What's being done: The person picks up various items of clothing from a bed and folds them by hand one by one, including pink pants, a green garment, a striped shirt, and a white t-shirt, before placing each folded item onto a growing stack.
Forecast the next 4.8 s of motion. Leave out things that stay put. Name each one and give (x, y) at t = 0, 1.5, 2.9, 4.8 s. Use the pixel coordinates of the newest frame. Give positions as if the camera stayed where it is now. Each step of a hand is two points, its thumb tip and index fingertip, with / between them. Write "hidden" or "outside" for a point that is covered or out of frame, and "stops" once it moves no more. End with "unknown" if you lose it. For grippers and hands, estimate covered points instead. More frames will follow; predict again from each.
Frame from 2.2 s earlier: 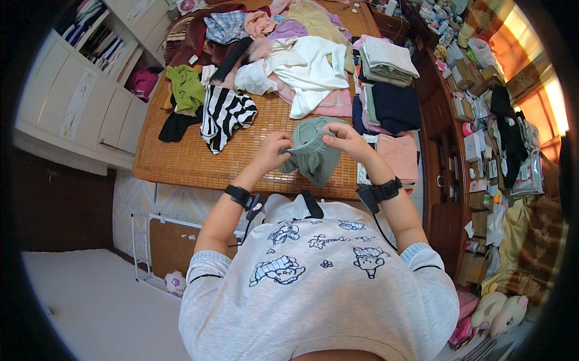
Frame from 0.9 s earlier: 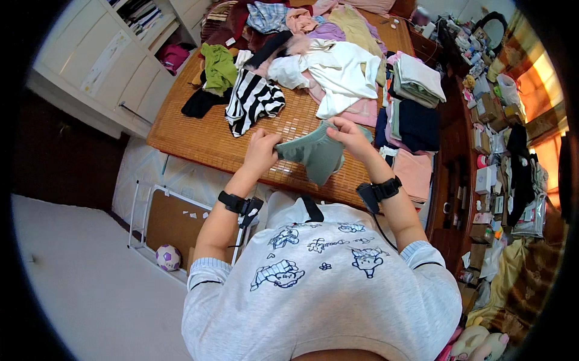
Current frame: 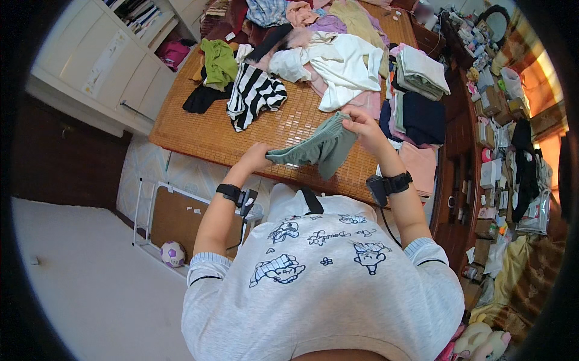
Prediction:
sage green pants: (326, 147) (288, 151) (289, 111) (260, 66)
left hand: (272, 165)/(273, 156) (277, 124)/(264, 131) (251, 71)/(239, 49) unknown
right hand: (343, 121)/(338, 122) (295, 123)/(290, 117) (315, 38)/(310, 30) (307, 113)/(305, 102)

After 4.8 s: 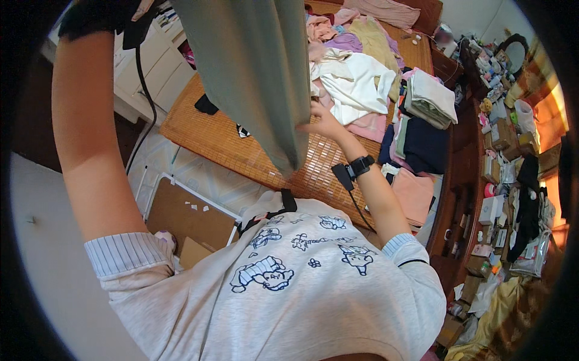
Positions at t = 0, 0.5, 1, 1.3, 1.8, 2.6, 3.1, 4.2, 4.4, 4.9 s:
sage green pants: (261, 77) (238, 87) (212, 102) (247, 121) (259, 158) (270, 161) (273, 164) (282, 165) (280, 163) (273, 153)
right hand: (300, 127)/(300, 116) (301, 157)/(300, 150) (326, 163)/(326, 162) (353, 171)/(353, 170) (354, 183)/(358, 178) (344, 192)/(358, 195) (345, 190)/(352, 193) (358, 193)/(368, 184) (347, 193)/(361, 183) (322, 178)/(333, 166)

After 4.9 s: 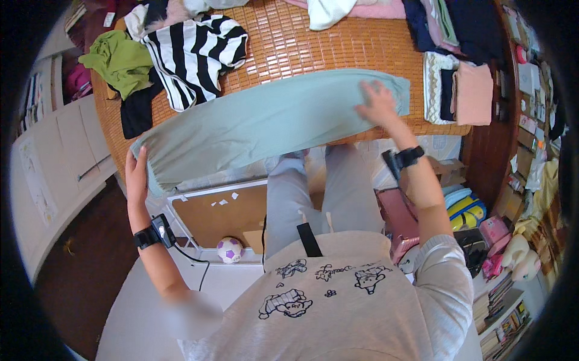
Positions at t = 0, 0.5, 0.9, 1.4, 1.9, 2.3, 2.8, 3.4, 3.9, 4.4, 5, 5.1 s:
sage green pants: (271, 119) (342, 85) (342, 101) (340, 102) (338, 107) (340, 105) (337, 102) (346, 92) (342, 94) (333, 114) (348, 98) (347, 91)
left hand: (143, 147)/(145, 139) (342, 124)/(345, 100) (309, 157)/(304, 133) (292, 153)/(299, 146) (291, 158)/(295, 152) (300, 140)/(301, 127) (298, 134)/(293, 95) (301, 134)/(286, 115) (294, 130)/(287, 125) (283, 154)/(280, 146) (312, 58)/(313, 58) (321, 39)/(321, 39)
right hand: (358, 107)/(363, 81) (354, 101)/(342, 76) (394, 102)/(393, 80) (403, 94)/(405, 82) (403, 100)/(406, 88) (375, 116)/(383, 96) (354, 128)/(362, 92) (368, 116)/(389, 101) (346, 138)/(346, 140) (338, 172)/(334, 168) (391, 113)/(379, 111) (391, 101)/(379, 102)

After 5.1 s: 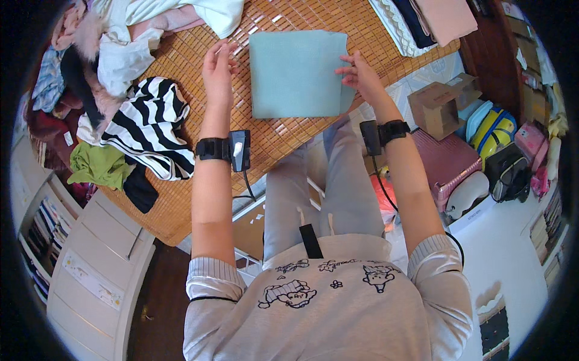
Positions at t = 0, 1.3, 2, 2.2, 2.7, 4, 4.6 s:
sage green pants: (299, 74) (300, 80) (328, 104) (330, 107) (339, 111) (441, 1) outside
left hand: (230, 48)/(233, 46) (306, 116)/(296, 117) (313, 126)/(308, 120) (313, 127)/(315, 123) (330, 137)/(324, 128) (426, 30)/(398, 4) (447, 24)/outside
right hand: (352, 58)/(341, 65) (316, 66)/(325, 48) (354, 99)/(353, 93) (356, 101)/(354, 94) (364, 103)/(358, 106) (456, 3)/outside (445, 2)/outside

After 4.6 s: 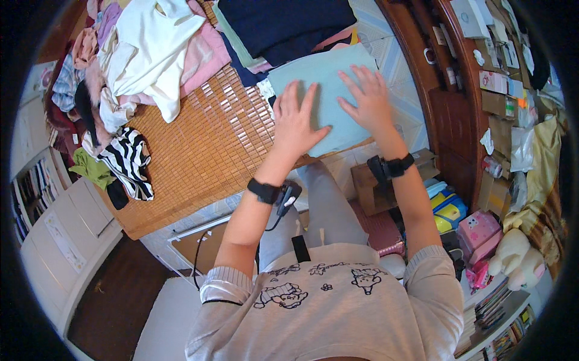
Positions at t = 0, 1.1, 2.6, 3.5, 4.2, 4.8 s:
black and white striped shirt: (127, 162) (127, 162) (127, 162) (125, 162) (178, 245) (175, 261)
left hand: (326, 128)/(311, 84) (292, 145)/(258, 111) (163, 185)/(158, 186) (144, 189)/(144, 188) (159, 264)/(153, 263) (145, 306)/(138, 308)
right hand: (344, 97)/(349, 69) (328, 101)/(322, 67) (317, 191)/(318, 189) (260, 179)/(266, 167) (184, 232)/(174, 231) (201, 248)/(179, 233)

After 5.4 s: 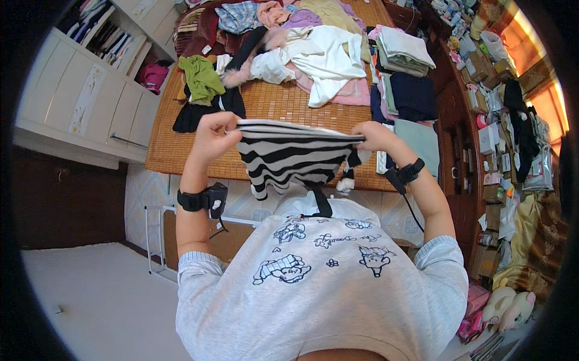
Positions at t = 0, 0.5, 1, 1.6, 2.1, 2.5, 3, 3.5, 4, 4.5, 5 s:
black and white striped shirt: (294, 153) (284, 120) (302, 178) (302, 156) (288, 112) (303, 161) (301, 160) (300, 161) (296, 160) stops
left hand: (237, 133)/(225, 133) (209, 112)/(202, 109) (248, 200)/(257, 190) (236, 134)/(236, 124) (231, 130)/(232, 123) (266, 194)/(269, 187) (274, 159)/(262, 142) (247, 158)/(246, 143) (252, 148)/(246, 135) (278, 135)/(280, 127) (267, 152)/(275, 147)
right hand: (358, 148)/(354, 137) (367, 109)/(368, 101) (364, 185)/(361, 181) (370, 136)/(363, 128) (359, 130)/(347, 122) (344, 187)/(339, 185) (320, 159)/(320, 147) (319, 135)/(322, 127) (321, 135)/(323, 133) (322, 139)/(321, 136) (327, 145)/(323, 143)

